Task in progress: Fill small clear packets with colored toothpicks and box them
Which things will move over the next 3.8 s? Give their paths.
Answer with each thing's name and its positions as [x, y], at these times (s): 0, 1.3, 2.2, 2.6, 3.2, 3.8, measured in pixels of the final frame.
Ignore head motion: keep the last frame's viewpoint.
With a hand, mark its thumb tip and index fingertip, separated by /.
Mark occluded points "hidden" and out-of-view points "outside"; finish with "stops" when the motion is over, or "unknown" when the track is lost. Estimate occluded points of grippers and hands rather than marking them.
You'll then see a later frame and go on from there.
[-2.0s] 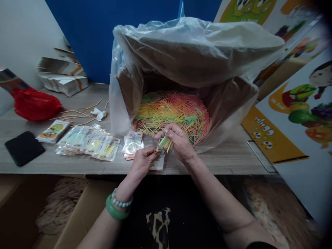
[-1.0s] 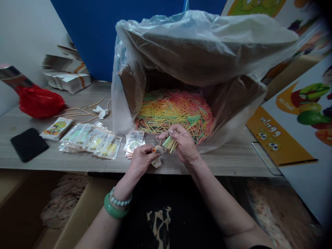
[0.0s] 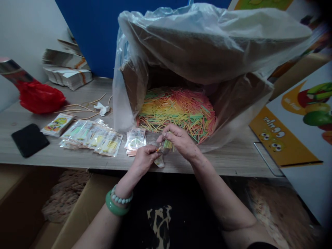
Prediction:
small clear printed packet: [160, 156] [160, 154] [160, 144] [157, 147] [137, 156] [103, 142]
left hand: [162, 154]/[157, 159] [164, 151]/[158, 155] [162, 138]/[164, 133] [159, 151]/[159, 138] [135, 146]/[136, 150] [107, 137]/[109, 133]
right hand: [163, 133]/[164, 137] [161, 135]/[162, 138] [165, 138]/[163, 140] [160, 146]/[160, 147] [143, 151]/[144, 153] [146, 137]/[144, 138]

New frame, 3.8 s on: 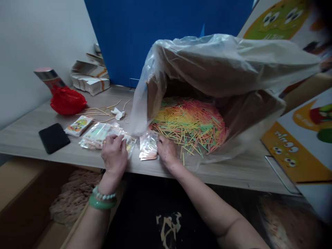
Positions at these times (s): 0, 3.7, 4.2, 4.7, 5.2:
small clear printed packet: hidden [176, 165] [179, 148] [175, 142] [167, 140]
left hand: [125, 140]/[126, 136] [175, 169]/[178, 174] [179, 150]/[183, 147] [177, 139]/[178, 139] [172, 138]/[170, 137]
right hand: [159, 142]/[156, 143] [184, 131]/[183, 132] [173, 147]/[171, 144] [168, 142]/[163, 142] [175, 137]/[173, 138]

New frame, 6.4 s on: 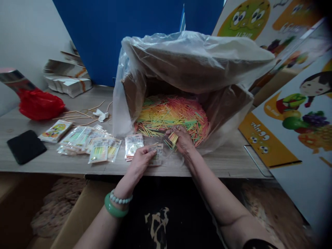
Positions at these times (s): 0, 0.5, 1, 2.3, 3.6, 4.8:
small clear printed packet: [155, 154] [155, 155] [156, 155] [153, 161] [100, 145] [100, 147]
bunch of colored toothpicks: [173, 138] [171, 141] [171, 143] [157, 149] hidden hidden
left hand: [159, 150]/[156, 154] [157, 152]/[151, 159] [155, 155]/[153, 160] [159, 153]/[157, 160] [105, 136]/[106, 138] [139, 148]/[137, 144]
right hand: [173, 128]/[173, 129] [164, 140]/[164, 142] [169, 133]/[169, 136] [153, 143]/[153, 147] [153, 142]/[150, 141] [164, 139]/[163, 138]

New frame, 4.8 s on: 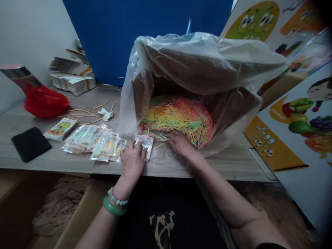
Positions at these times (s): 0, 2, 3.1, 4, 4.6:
left hand: [144, 148]/[141, 144] [164, 159]/[164, 162] [168, 143]/[167, 133] [170, 160]/[174, 161] [161, 142]/[163, 144]
right hand: [169, 139]/[167, 138] [173, 135]/[171, 135] [163, 148]/[159, 146] [172, 143]/[173, 146] [163, 152]/[164, 151]

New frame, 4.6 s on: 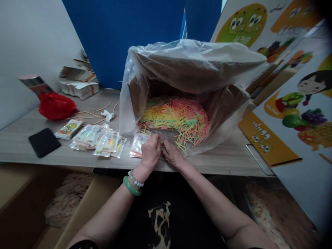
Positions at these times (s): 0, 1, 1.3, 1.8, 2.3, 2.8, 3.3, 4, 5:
small clear printed packet: [138, 144] [138, 144] [144, 143] [143, 144] [144, 145] [148, 150] [149, 155] [155, 156] [152, 153]
bunch of colored toothpicks: hidden [160, 144] [161, 141] [163, 140] [164, 140] [162, 152] [164, 152] [159, 140] hidden
left hand: [157, 139]/[159, 141] [156, 140]/[158, 143] [144, 140]/[139, 136] [139, 138]/[137, 142] [140, 137]/[144, 137] [154, 144]/[147, 149] [152, 149]/[146, 155] [161, 149]/[152, 154] [156, 145]/[156, 150]
right hand: [160, 148]/[161, 147] [157, 145]/[157, 145] [159, 142]/[160, 142] [161, 143]/[160, 143] [162, 140]/[159, 136] [156, 145]/[155, 143] [160, 141]/[160, 142] [164, 130]/[164, 133] [152, 141]/[151, 144]

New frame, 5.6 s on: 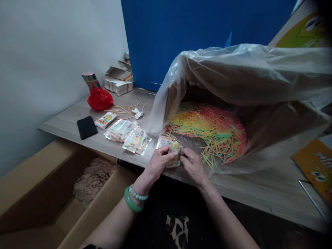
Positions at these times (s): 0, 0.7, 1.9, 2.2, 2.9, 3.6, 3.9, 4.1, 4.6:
small clear printed packet: [173, 154] [166, 155] [182, 155] [200, 173] [198, 176] [210, 168] [212, 173] stops
left hand: [180, 154]/[176, 154] [170, 150]/[173, 153] [181, 152]/[172, 155] [190, 176]/[191, 180] [193, 178]/[195, 183] [209, 173]/[211, 177] [208, 176]/[208, 181] [206, 177]/[206, 182] [205, 177]/[206, 182]
right hand: [179, 157]/[179, 161] [170, 156]/[173, 160] [189, 151]/[187, 149] [207, 162]/[196, 156] [229, 155]/[222, 154] [218, 153]/[213, 153] [220, 159]/[205, 148] [214, 159]/[198, 151] [205, 149]/[204, 149]

